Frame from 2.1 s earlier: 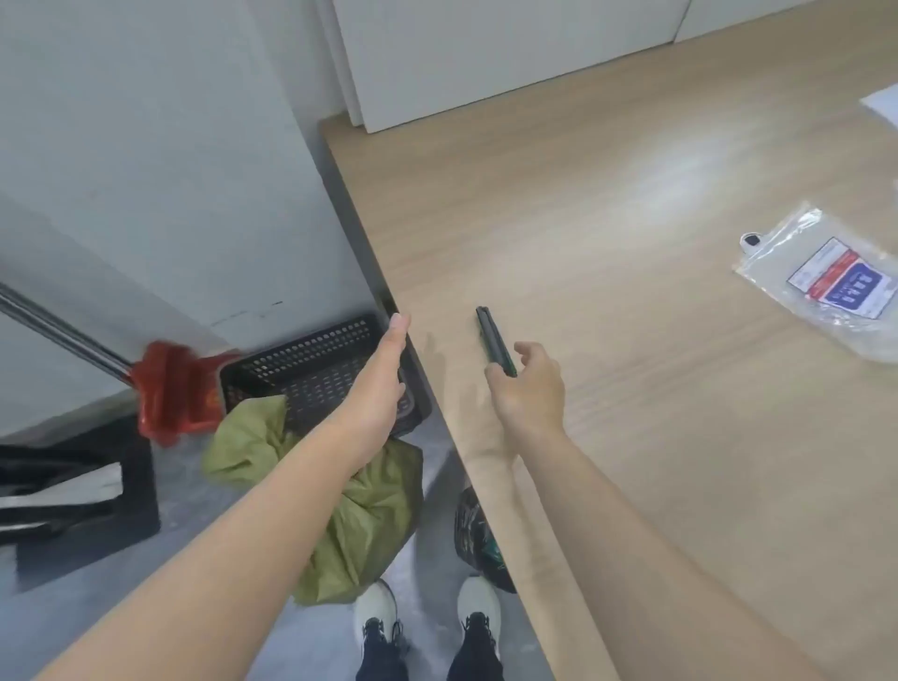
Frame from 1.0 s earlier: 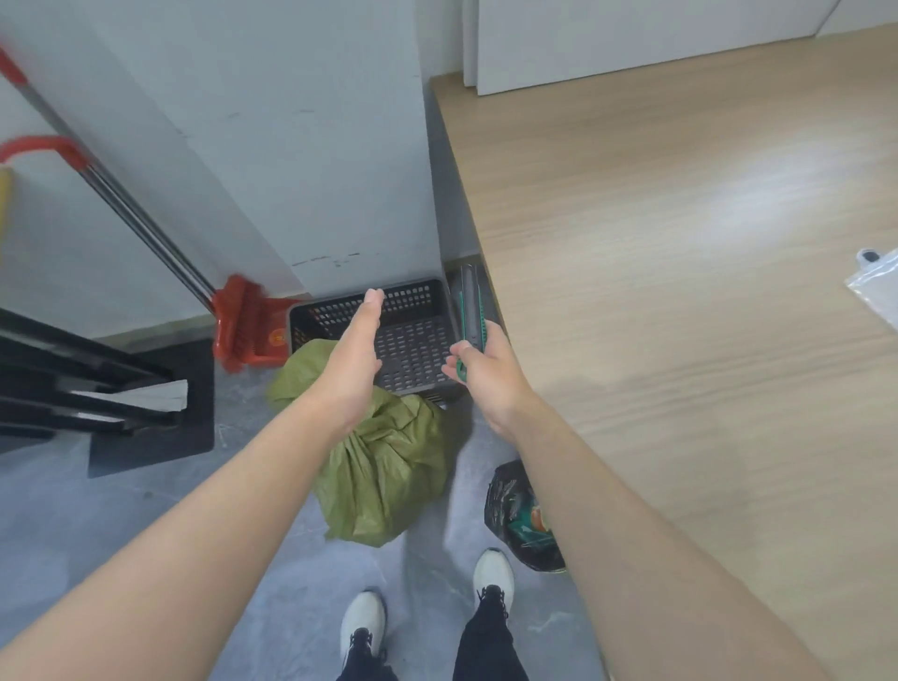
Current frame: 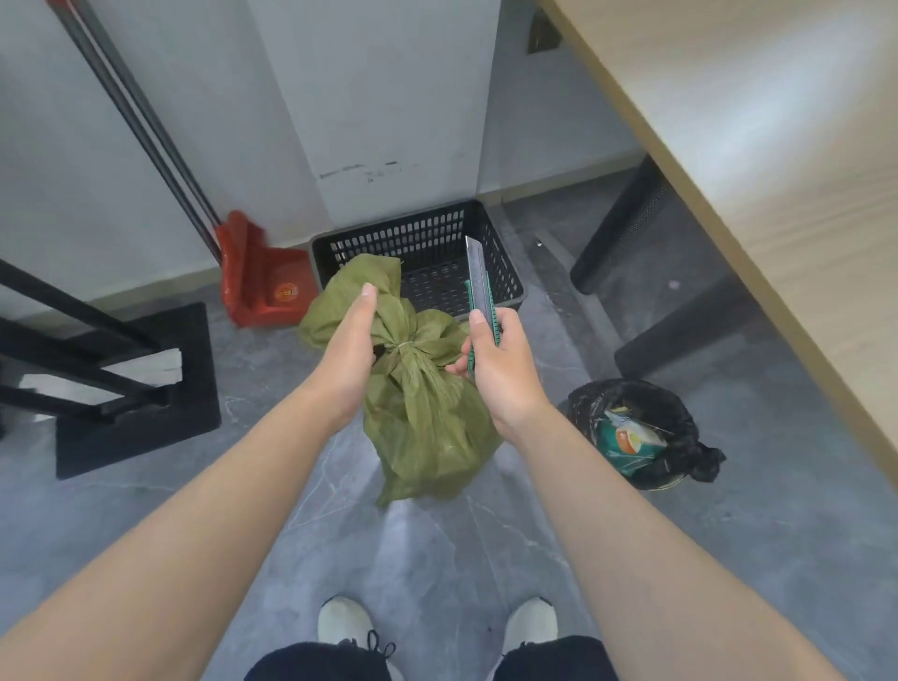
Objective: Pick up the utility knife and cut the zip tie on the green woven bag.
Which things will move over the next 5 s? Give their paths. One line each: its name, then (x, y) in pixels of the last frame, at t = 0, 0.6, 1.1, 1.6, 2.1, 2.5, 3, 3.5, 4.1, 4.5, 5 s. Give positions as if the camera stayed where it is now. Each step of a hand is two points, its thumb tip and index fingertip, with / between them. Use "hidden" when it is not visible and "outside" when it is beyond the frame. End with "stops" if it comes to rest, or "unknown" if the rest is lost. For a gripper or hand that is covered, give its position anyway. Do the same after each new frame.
green utility knife: (481, 298) (459, 352) (439, 360) (452, 377) (450, 383) (450, 379) (445, 385) (442, 380) (443, 375) stops
green woven bag: (418, 393) (421, 396) (432, 404) stops
white zip tie: (404, 344) (404, 344) (420, 365) (423, 363) (421, 362) (419, 365) (420, 366) (419, 370) (429, 366) stops
left hand: (373, 290)/(389, 292) (397, 360)/(400, 347) (421, 371)/(417, 367) (419, 366)/(419, 368) (412, 363)/(411, 364) (414, 361)/(412, 364) (415, 362)/(414, 363) (418, 370)/(417, 365) (429, 377)/(429, 355) (432, 375)/(431, 374) (419, 377)/(420, 394)
right hand: (477, 313)/(469, 320) (458, 360)/(457, 365) (446, 365)/(441, 359) (450, 381)/(448, 365) (446, 388)/(444, 372) (446, 383)/(445, 368) (442, 388)/(440, 375) (442, 387)/(444, 370) (445, 382)/(452, 369) stops

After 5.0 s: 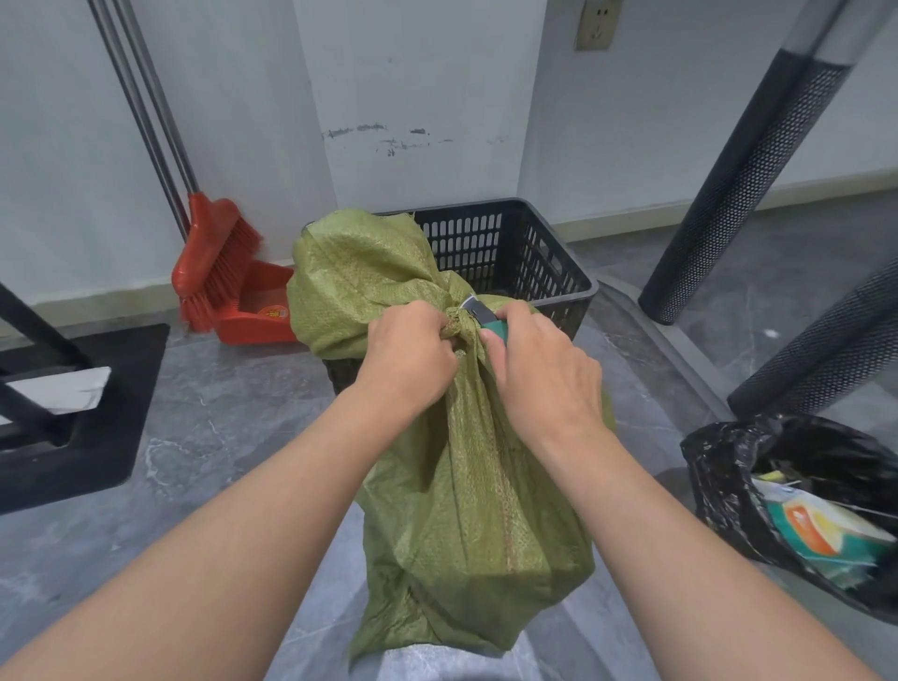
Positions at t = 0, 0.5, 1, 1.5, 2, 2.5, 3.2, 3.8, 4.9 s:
green utility knife: (485, 317) (565, 305) (502, 313) (508, 307) (524, 311) (546, 374) (530, 308) (580, 287) (709, 334)
green woven bag: (460, 449) (466, 448) (471, 448) (471, 448) (471, 456) (474, 454) (463, 428) (463, 392) (452, 382)
white zip tie: (464, 303) (448, 312) hidden hidden hidden hidden hidden hidden (656, 295)
left hand: (439, 341)/(440, 362) (434, 352)/(434, 372) (468, 310)/(475, 304) (457, 322)/(452, 308) (460, 357)/(463, 355) (429, 381)/(458, 389) (434, 345)/(459, 355) (391, 338)/(379, 345) (655, 344)/(635, 306)
right hand: (485, 327)/(504, 318) (563, 293)/(580, 296) (490, 307)/(487, 336) (507, 313)/(500, 352) (519, 312)/(513, 351) (537, 312)/(525, 352) (466, 312)/(502, 307) (517, 309)/(545, 279) (684, 344)/(687, 347)

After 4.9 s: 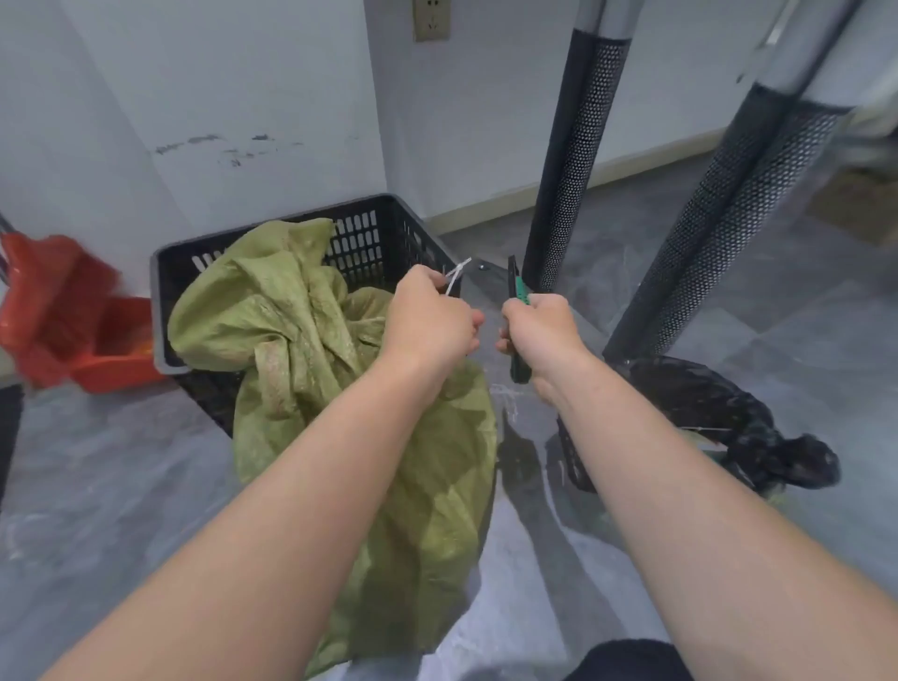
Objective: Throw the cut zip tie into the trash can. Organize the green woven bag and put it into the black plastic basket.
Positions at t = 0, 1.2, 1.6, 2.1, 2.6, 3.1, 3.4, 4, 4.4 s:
green utility knife: (518, 302) (516, 447) (509, 449) (526, 483) stops
green woven bag: (337, 400) (337, 400) (337, 400) (337, 400) (337, 400) (337, 400) (337, 400) (346, 391) (361, 402)
white zip tie: (456, 274) (505, 419) (499, 417) (512, 381) (609, 377) (685, 392) hidden hidden hidden
left hand: (462, 320)/(447, 286) (517, 435)/(518, 431) (504, 441)/(506, 434) (501, 401)/(507, 406) (581, 388)/(590, 398) (567, 355)/(545, 383) (557, 355)/(531, 382) (340, 354)/(333, 371) (310, 403)/(314, 405)
right hand: (511, 313)/(509, 316) (520, 467)/(521, 459) (508, 477)/(514, 464) (541, 403)/(522, 394) (622, 390)/(623, 376) (678, 401)/(691, 393) (679, 415)/(684, 412) (437, 377)/(458, 366) (322, 443)/(397, 349)

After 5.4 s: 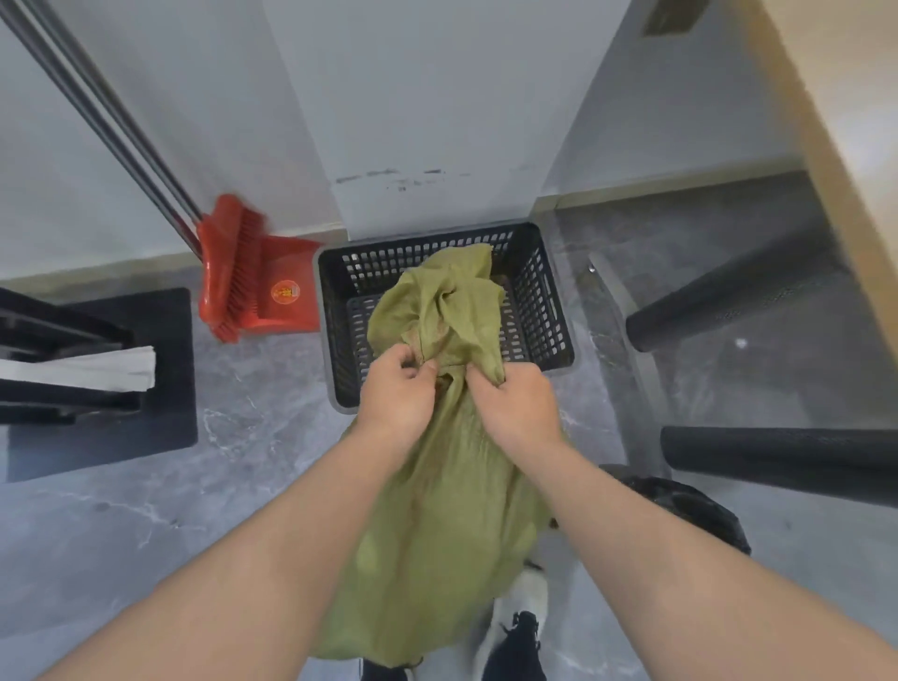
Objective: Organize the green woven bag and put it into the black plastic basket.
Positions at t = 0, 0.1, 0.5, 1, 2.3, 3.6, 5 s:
green woven bag: (442, 470) (446, 458) (436, 438) (449, 406) (446, 427) (432, 393) (445, 327)
left hand: (433, 363)/(440, 363) (438, 339)/(448, 323) (491, 305)/(442, 234) (474, 290)/(417, 206) (451, 346)/(426, 325) (379, 318)/(370, 325) (390, 327)/(379, 289)
right hand: (472, 367)/(484, 407) (474, 329)/(481, 359) (462, 257)/(467, 265) (462, 228)/(462, 253) (554, 363)/(555, 370) (535, 391)/(528, 398) (547, 288)/(549, 301)

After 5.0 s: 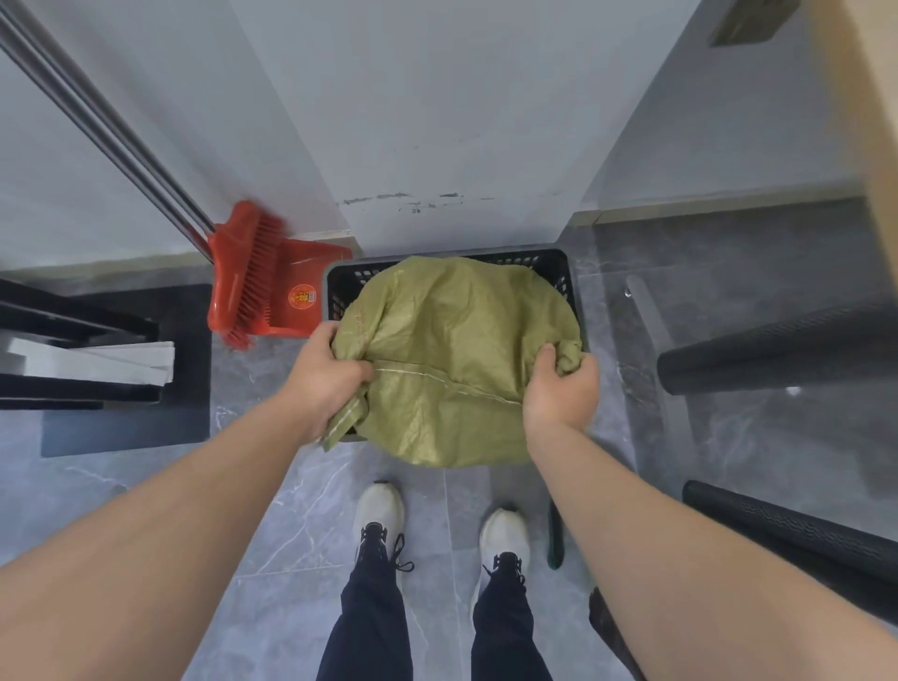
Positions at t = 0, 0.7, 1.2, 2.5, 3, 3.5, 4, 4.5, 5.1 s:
green woven bag: (452, 358) (443, 365) (451, 402) (517, 398) (516, 424) (603, 423) hidden hidden hidden
left hand: (374, 381)/(367, 337) (292, 376)/(309, 361) (295, 419)/(282, 431) (353, 224)/(351, 348) (347, 139)/(312, 312) unknown
right hand: (556, 347)/(557, 360) (608, 347)/(585, 337) (645, 342)/(645, 351) (690, 238)/(680, 217) (748, 209)/(752, 169) unknown

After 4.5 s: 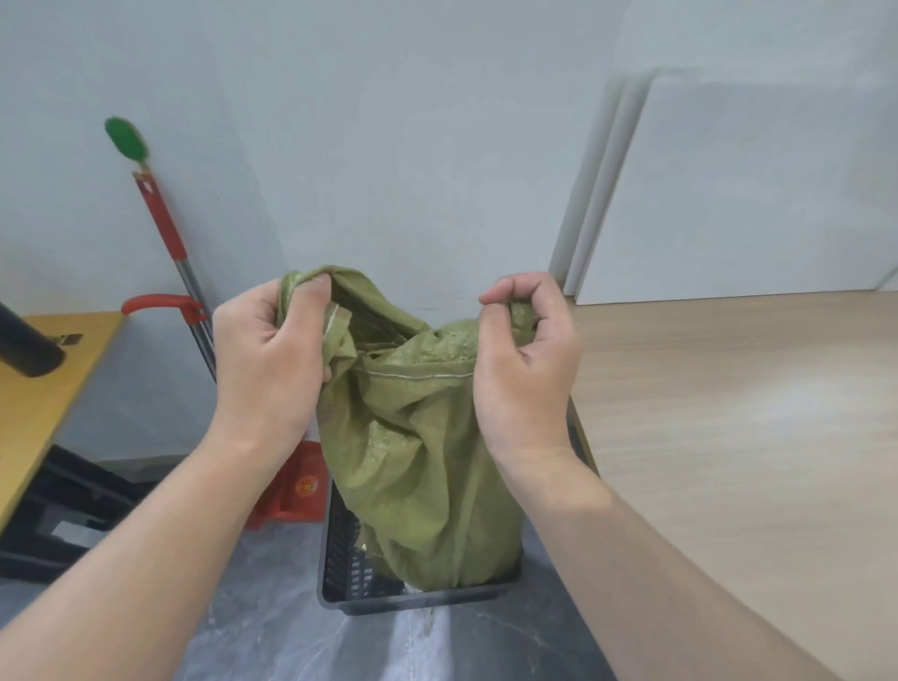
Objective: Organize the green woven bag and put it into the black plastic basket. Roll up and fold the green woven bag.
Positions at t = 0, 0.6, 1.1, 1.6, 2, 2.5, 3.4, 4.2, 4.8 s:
green woven bag: (421, 442) (432, 413) (439, 431) (533, 527) (586, 573) hidden hidden hidden hidden
left hand: (319, 278)/(307, 344) (301, 186)/(305, 221) (242, 300)/(227, 215) (320, 322)/(374, 354) (513, 193)/(586, 148) unknown
right hand: (494, 310)/(486, 307) (491, 235)/(527, 202) (630, 274)/(630, 148) (744, 185)/(587, 136) (610, 22)/outside unknown

